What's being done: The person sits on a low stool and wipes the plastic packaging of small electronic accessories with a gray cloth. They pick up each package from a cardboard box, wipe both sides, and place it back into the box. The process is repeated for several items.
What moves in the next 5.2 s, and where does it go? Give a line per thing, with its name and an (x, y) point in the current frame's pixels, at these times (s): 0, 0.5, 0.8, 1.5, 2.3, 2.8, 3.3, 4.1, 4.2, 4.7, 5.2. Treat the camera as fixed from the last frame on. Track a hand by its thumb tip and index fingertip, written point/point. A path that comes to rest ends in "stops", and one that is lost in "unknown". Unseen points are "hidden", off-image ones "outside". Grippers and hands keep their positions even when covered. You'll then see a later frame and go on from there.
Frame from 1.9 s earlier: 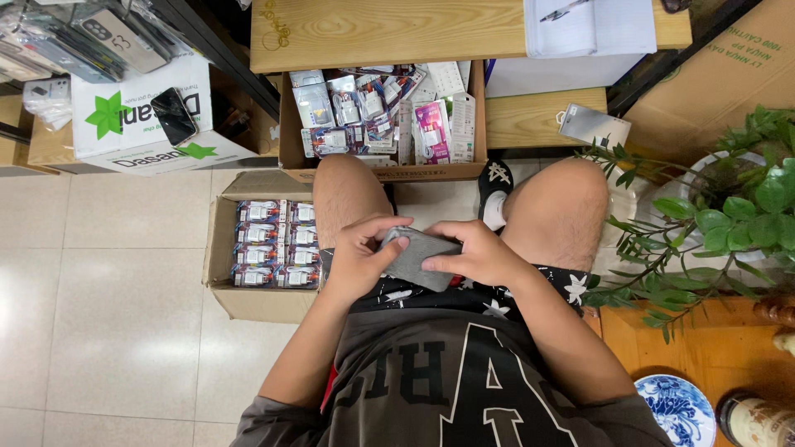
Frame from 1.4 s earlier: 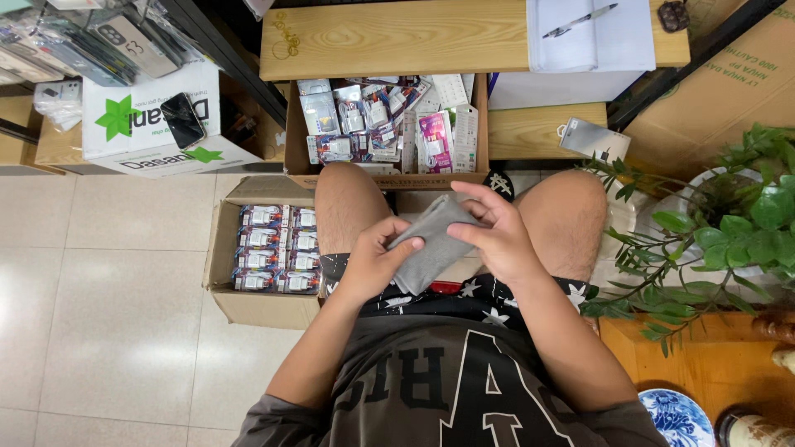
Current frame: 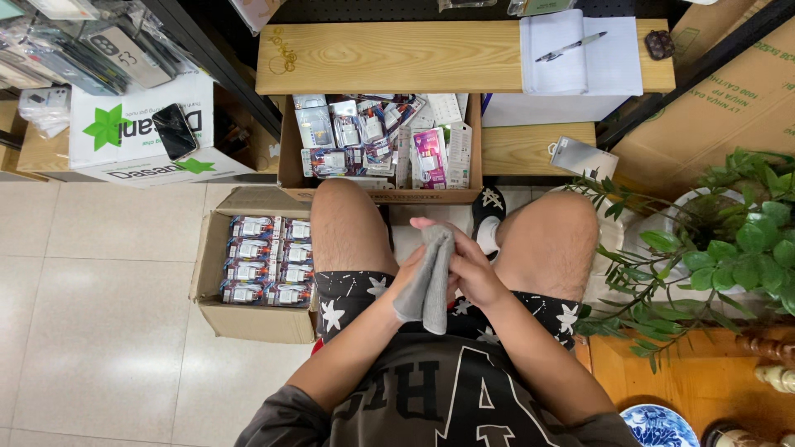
gray cloth: (429, 279) (459, 240) (475, 186) (477, 76) (484, 83) (501, 84) (483, 62) (473, 107) (492, 103) (453, 89) (467, 110)
white charger blister pack: (371, 125) (371, 125) (371, 125) (369, 131) (361, 132) (410, 66) (445, 98) (420, 102) (418, 101) (442, 99) (448, 80)
left hand: (435, 238)/(453, 262) (460, 273)/(458, 237) (465, 189)/(465, 177) (374, 146)/(359, 148) (376, 150)/(359, 143) (375, 63)/(371, 23) (389, 82)/(382, 60) (409, 74)/(430, 82) (400, 69)/(432, 75) (434, 85)/(445, 74) (453, 103)/(450, 62)
right hand: (438, 251)/(423, 214) (446, 240)/(479, 205) (486, 175)/(459, 160) (485, 57)/(480, 61) (489, 61)/(489, 65) (503, 59)/(503, 66) (499, 65)/(474, 69) (473, 104)/(465, 97) (495, 94)/(493, 88) (445, 96)/(445, 82) (463, 110)/(455, 99)

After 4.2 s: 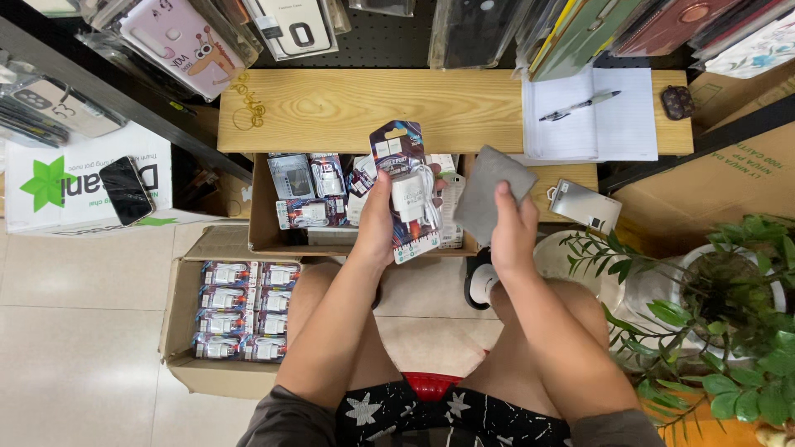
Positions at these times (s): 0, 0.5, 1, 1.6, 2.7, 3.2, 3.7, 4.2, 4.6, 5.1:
gray cloth: (492, 192) (448, 198) (465, 220) (463, 226) (438, 226) (409, 231) (390, 255) (402, 245) (415, 235) (485, 211)
white charger blister pack: (406, 191) (434, 192) (443, 187) (448, 187) (359, 177) (382, 178) (367, 176) (365, 177) (363, 176) (393, 187)
left hand: (384, 165)/(422, 165) (425, 188)/(438, 163) (448, 221)/(445, 173) (443, 213)/(443, 171) (318, 159)/(359, 132) (344, 172)/(390, 148) (327, 170)/(375, 141) (325, 171)/(374, 140) (319, 164)/(378, 138) (356, 163)/(382, 169)
right hand: (496, 186)/(493, 172) (439, 207)/(439, 190) (461, 220)/(450, 206) (455, 226)/(456, 215) (443, 220)/(440, 209) (399, 261)/(379, 241) (387, 277)/(359, 269) (394, 273)/(368, 256) (412, 254)/(390, 241) (508, 189)/(502, 180)

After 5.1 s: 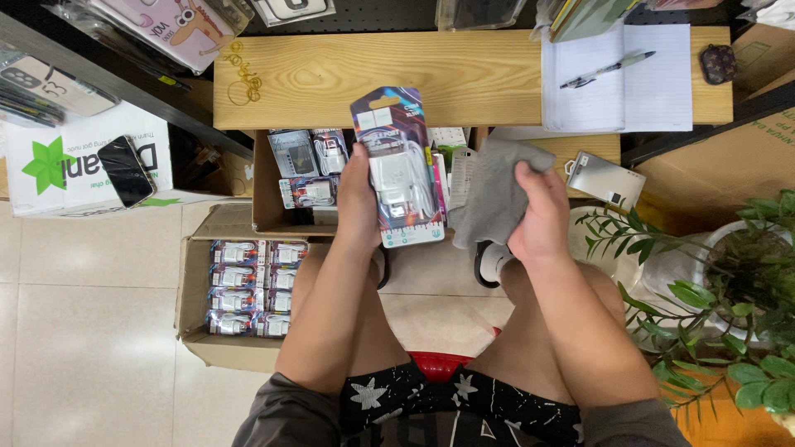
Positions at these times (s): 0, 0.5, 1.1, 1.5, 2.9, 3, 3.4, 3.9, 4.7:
gray cloth: (497, 191) (489, 179) (429, 232) (508, 151) (467, 187) (467, 194) (466, 219) (448, 200) (459, 216)
white charger blister pack: (397, 166) (436, 191) (358, 153) (428, 181) (452, 168) (453, 172) (446, 170) (423, 181) (371, 161)
left hand: (357, 141)/(386, 147) (400, 167)/(431, 172) (311, 135)/(350, 126) (396, 156)/(435, 164) (440, 200)/(450, 156) (443, 206)/(451, 161) (448, 212)/(448, 161) (422, 181)/(415, 134) (334, 126)/(385, 126)
right hand: (523, 166)/(516, 157) (478, 161)/(499, 153) (427, 214)/(437, 210) (518, 147)/(520, 133) (458, 191)/(457, 174) (459, 195)/(457, 181) (464, 209)/(458, 197) (433, 219)/(431, 201) (467, 190)/(469, 183)

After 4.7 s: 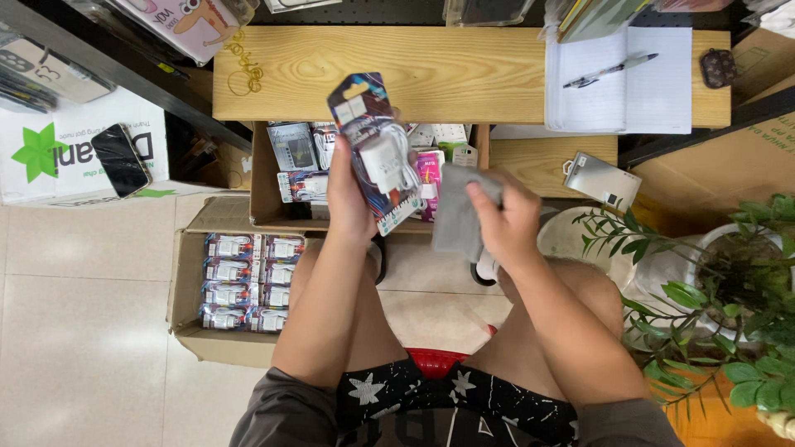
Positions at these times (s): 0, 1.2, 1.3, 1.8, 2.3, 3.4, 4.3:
gray cloth: (462, 211) (451, 217) (453, 223) (442, 179) (410, 213) (424, 203) (480, 181)
white charger blister pack: (376, 154) (400, 168) (392, 161) (424, 179) (375, 153) (394, 152) (399, 168)
left hand: (340, 117)/(391, 119) (352, 150)/(392, 146) (346, 130)/(404, 144) (391, 157)/(444, 152) (328, 128)/(386, 113) (360, 138)/(409, 121) (371, 124)/(408, 123)
right hand: (471, 186)/(473, 179) (449, 197)/(460, 219) (455, 201)/(460, 221) (419, 219)/(415, 183) (399, 248)/(389, 222) (389, 250)/(383, 219) (501, 167)/(498, 151)

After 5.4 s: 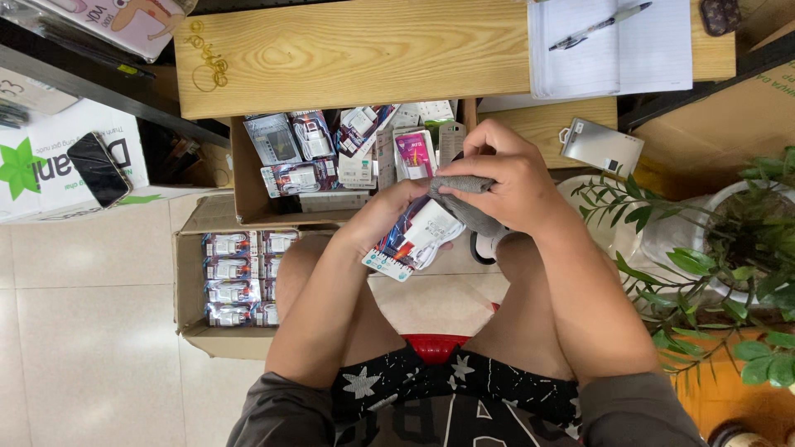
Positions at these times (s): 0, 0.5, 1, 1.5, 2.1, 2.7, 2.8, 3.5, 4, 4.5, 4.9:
gray cloth: (466, 201) (474, 199) (482, 193) (507, 147) (464, 160) (491, 144) (522, 130) (479, 154) (470, 160) (490, 152) (471, 151)
white charger blister pack: (416, 232) (414, 216) (409, 207) (416, 184) (420, 199) (435, 192) (429, 192) (427, 226) (422, 220) (405, 177) (418, 167)
left hand: (437, 184)/(462, 193) (425, 187)/(447, 178) (399, 178)/(422, 163) (381, 164)/(401, 141) (407, 168)/(433, 134) (428, 164)/(442, 131) (414, 163)/(429, 135) (427, 179)/(450, 163) (432, 178)/(454, 151) (383, 138)/(412, 106) (383, 149)/(376, 132)
right hand: (438, 183)/(441, 173) (471, 186)/(461, 189) (477, 179)/(472, 183) (522, 122)/(531, 110) (456, 182)/(446, 152) (505, 150)/(499, 118) (564, 124)/(549, 92) (465, 143)/(473, 127) (453, 148)/(468, 124) (481, 136)/(489, 128) (446, 136)/(460, 129)

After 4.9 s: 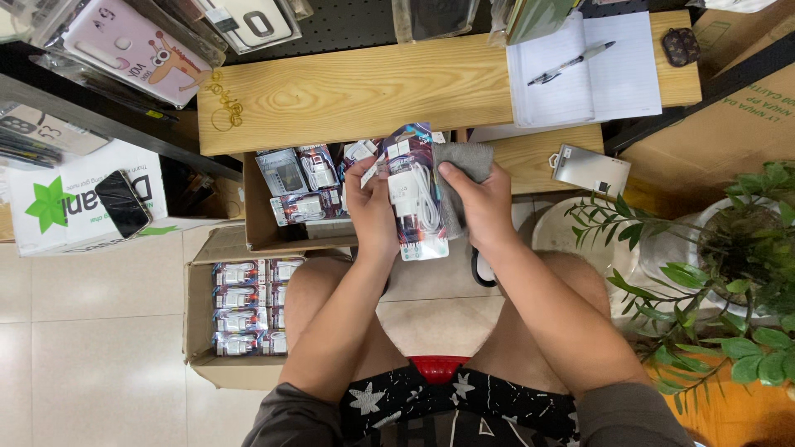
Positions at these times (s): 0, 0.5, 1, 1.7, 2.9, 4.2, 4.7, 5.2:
gray cloth: (460, 176) (478, 168) (388, 225) (471, 134) (445, 149) (406, 207) (448, 152) (507, 137)
white charger blister pack: (414, 192) (404, 181) (363, 161) (449, 216) (439, 217) (402, 185) (444, 221) (434, 216)
left hand: (381, 178)/(375, 163) (371, 152)/(409, 152) (336, 154)/(369, 141) (432, 192)/(455, 193) (424, 191)/(448, 192) (368, 166)/(403, 167) (430, 194)/(454, 194) (412, 184)/(440, 190)
right hand: (437, 164)/(449, 157) (500, 134)/(484, 134) (375, 257)/(356, 238) (469, 144)/(457, 124) (448, 161)/(443, 133) (408, 225)/(379, 211) (460, 166)/(444, 139) (531, 122)/(519, 116)

